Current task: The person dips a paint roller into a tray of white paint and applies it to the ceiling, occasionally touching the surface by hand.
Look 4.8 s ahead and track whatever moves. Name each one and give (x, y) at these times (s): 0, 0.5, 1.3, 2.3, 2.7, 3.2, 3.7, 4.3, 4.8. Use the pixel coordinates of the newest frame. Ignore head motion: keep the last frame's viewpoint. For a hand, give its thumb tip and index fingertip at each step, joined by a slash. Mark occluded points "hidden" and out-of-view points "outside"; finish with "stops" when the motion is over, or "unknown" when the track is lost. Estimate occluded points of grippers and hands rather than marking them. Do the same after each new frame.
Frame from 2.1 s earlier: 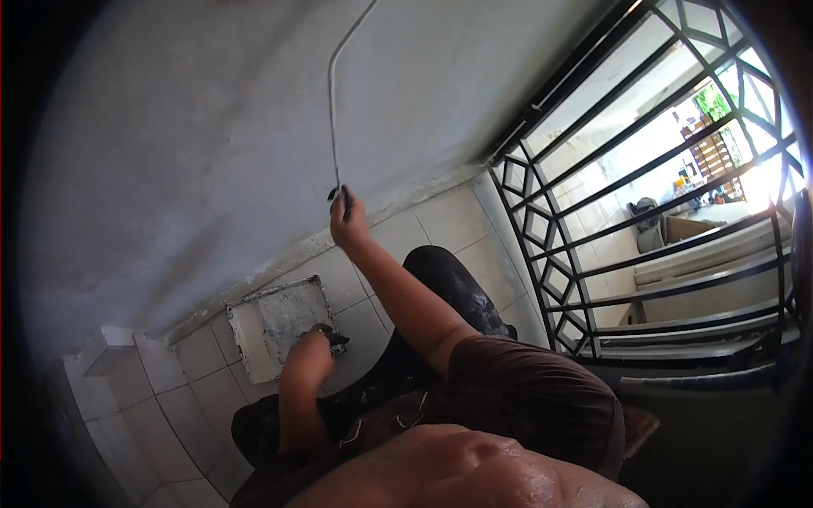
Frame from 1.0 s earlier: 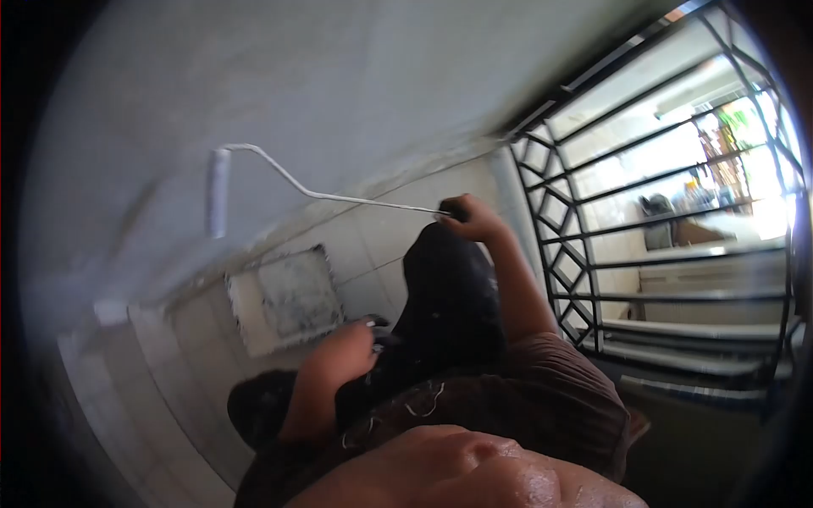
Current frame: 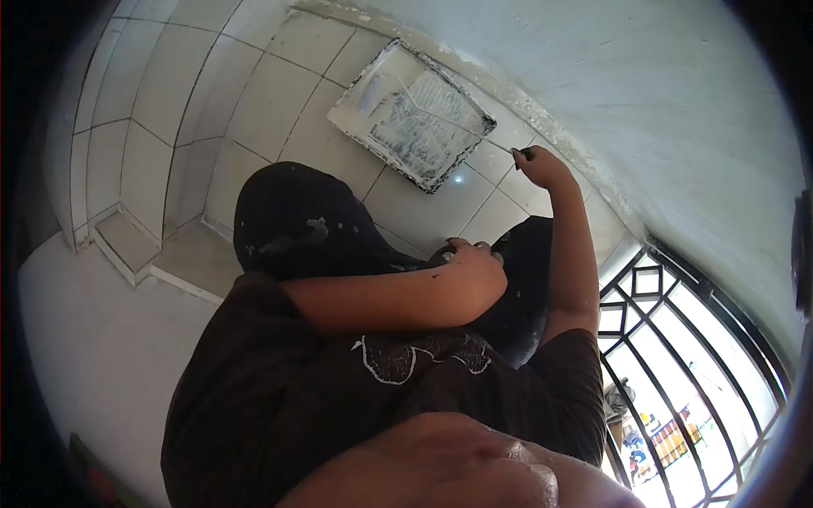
long-handled paint roller: (447, 122) (436, 128) (519, 163) (773, 213) (744, 164) (765, 188) (717, 137) (726, 188) hidden
left hand: (466, 293)/(475, 277) (459, 292)/(471, 274) (467, 283)/(477, 278) (441, 179)/(444, 178) (454, 184)/(469, 187) (463, 197)/(479, 196) (444, 224)/(444, 212) (441, 257)/(454, 239) (441, 269)/(446, 238)
right hand: (516, 154)/(526, 165) (500, 157)/(517, 164) (583, 248)/(583, 248) (668, 274)/(673, 261) (659, 198)/(648, 196) (677, 239)/(672, 230) (633, 178)/(624, 176) (629, 222)/(622, 213) unknown

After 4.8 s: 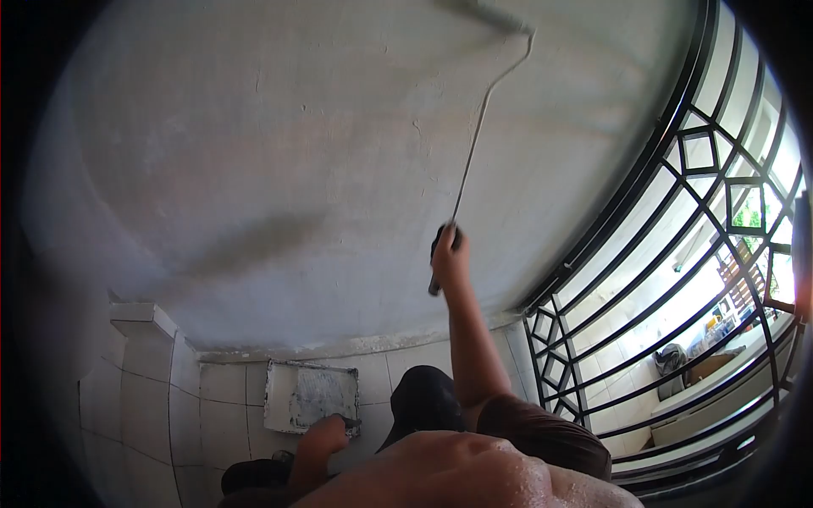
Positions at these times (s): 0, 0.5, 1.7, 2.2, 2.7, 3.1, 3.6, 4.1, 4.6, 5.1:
long-handled paint roller: (480, 121) (437, 266) (506, 160) (468, 265) (519, 253) (571, 184) (659, 68) (590, 91) (494, 266) (555, 140)
left hand: (349, 438)/(344, 427) (338, 435)/(335, 427) (293, 397)/(292, 393) (253, 408)/(260, 401) (132, 461)/(160, 469) unknown
right hand: (446, 225)/(441, 241) (420, 351)/(417, 356) (472, 267)/(467, 275) (494, 383)/(489, 409) (560, 328)/(557, 365) (641, 264)/(638, 304) (759, 160)/(765, 192) (690, 192)/(688, 215) (533, 357)/(532, 379) (671, 284)/(662, 327)

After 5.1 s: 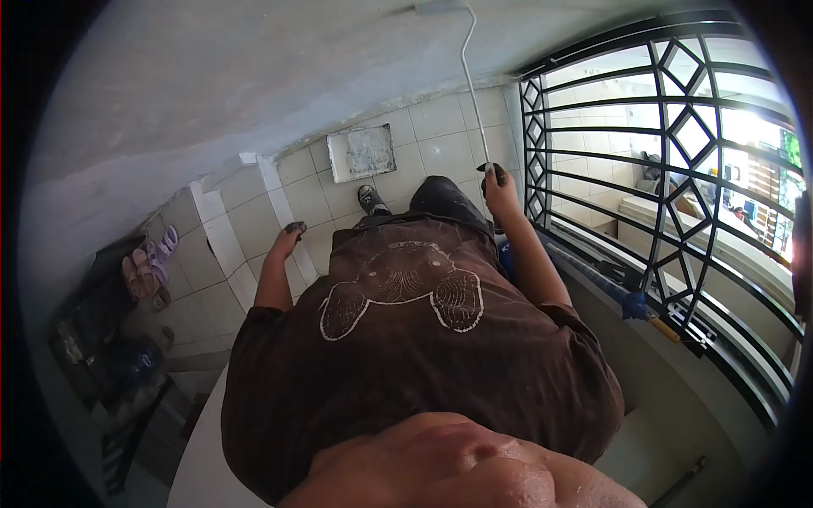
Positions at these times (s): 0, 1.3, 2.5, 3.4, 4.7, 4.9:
long-handled paint roller: (473, 91) (460, 110) (435, 114) (458, 87) (397, 140) (367, 162)
left hand: (303, 227)/(302, 226) (358, 269)/(356, 263) (344, 249)/(341, 243) (334, 244)/(334, 241) (342, 267)/(343, 265) (347, 268)/(349, 265)
right hand: (487, 169)/(482, 178) (473, 153)/(472, 161) (448, 161)/(448, 169) (470, 162)/(467, 164) (461, 200)/(463, 194) (423, 189)/(428, 182)

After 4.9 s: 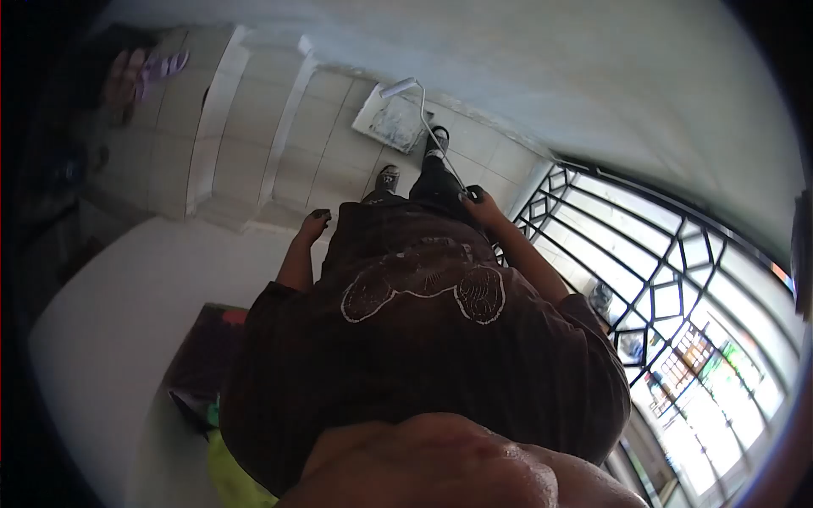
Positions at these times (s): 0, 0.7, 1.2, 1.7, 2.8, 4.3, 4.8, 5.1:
long-handled paint roller: (433, 137) (394, 119) (391, 122) (390, 116) (416, 147) (458, 137) (469, 140) (481, 132)
left hand: (328, 212)/(329, 209) (348, 265)/(348, 261) (348, 263)/(348, 262) (355, 258)/(357, 256) (305, 217)/(306, 212) (403, 156)/(402, 138) (581, 72)/(625, 65) (539, 50)/(584, 44)
right hand: (463, 196)/(467, 193) (414, 135)/(418, 133) (404, 135)/(411, 137) (406, 129)/(412, 129) (438, 182)/(440, 180) (486, 167)/(495, 166) (493, 162)/(498, 166) (500, 160)/(501, 163)

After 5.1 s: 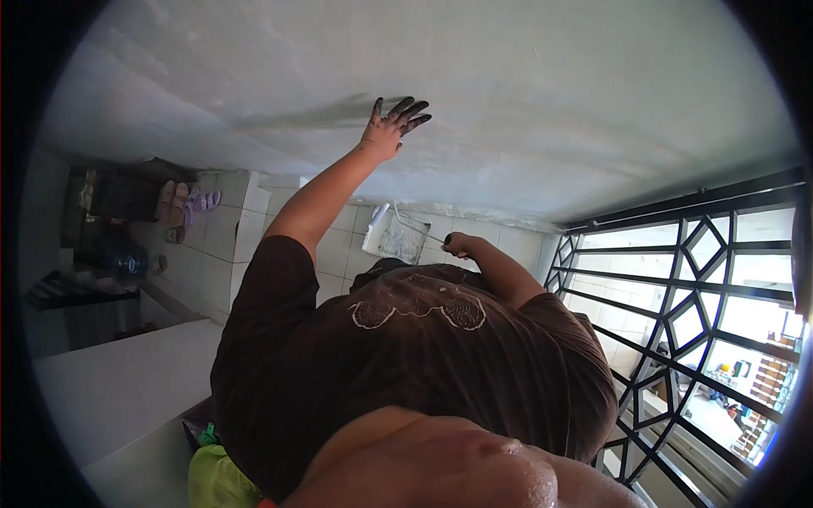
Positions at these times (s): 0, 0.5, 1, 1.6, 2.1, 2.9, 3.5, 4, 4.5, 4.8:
long-handled paint roller: (418, 230) (424, 230) (430, 231) (433, 231) (432, 234) (435, 240) (418, 242) (402, 254) (433, 214) (439, 191)
left hand: (401, 144)/(427, 116) (420, 150)/(452, 131) (438, 125)/(462, 97) (445, 116)/(454, 82) (423, 146)/(457, 133) (392, 207)/(401, 195) (304, 301)/(304, 294) (297, 273)/(302, 269) (278, 274)/(281, 271) (282, 282)/(286, 277)
right hand: (441, 249)/(447, 251) (444, 254)/(451, 257) (449, 254)/(456, 257) (454, 252)/(462, 257) (454, 256)/(461, 260) (456, 264)/(463, 264) (445, 270)/(448, 270) (417, 314)/(421, 308) (407, 286)/(408, 284) (413, 256)/(418, 250)

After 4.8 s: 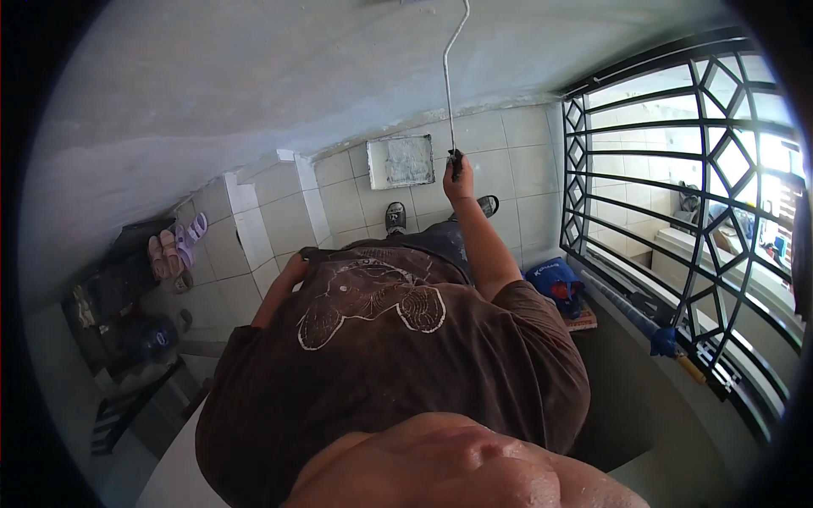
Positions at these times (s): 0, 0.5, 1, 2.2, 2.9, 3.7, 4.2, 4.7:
long-handled paint roller: (448, 83) (444, 101) (442, 119) (442, 106) (445, 101) (444, 105) (450, 77) (450, 56)
right hand: (450, 162)/(452, 155) (452, 169)/(456, 161) (451, 188)/(456, 184) (453, 178)/(459, 171) (449, 181)/(454, 175) (449, 181)/(456, 174) (445, 166)/(451, 160) (441, 143)/(446, 138)

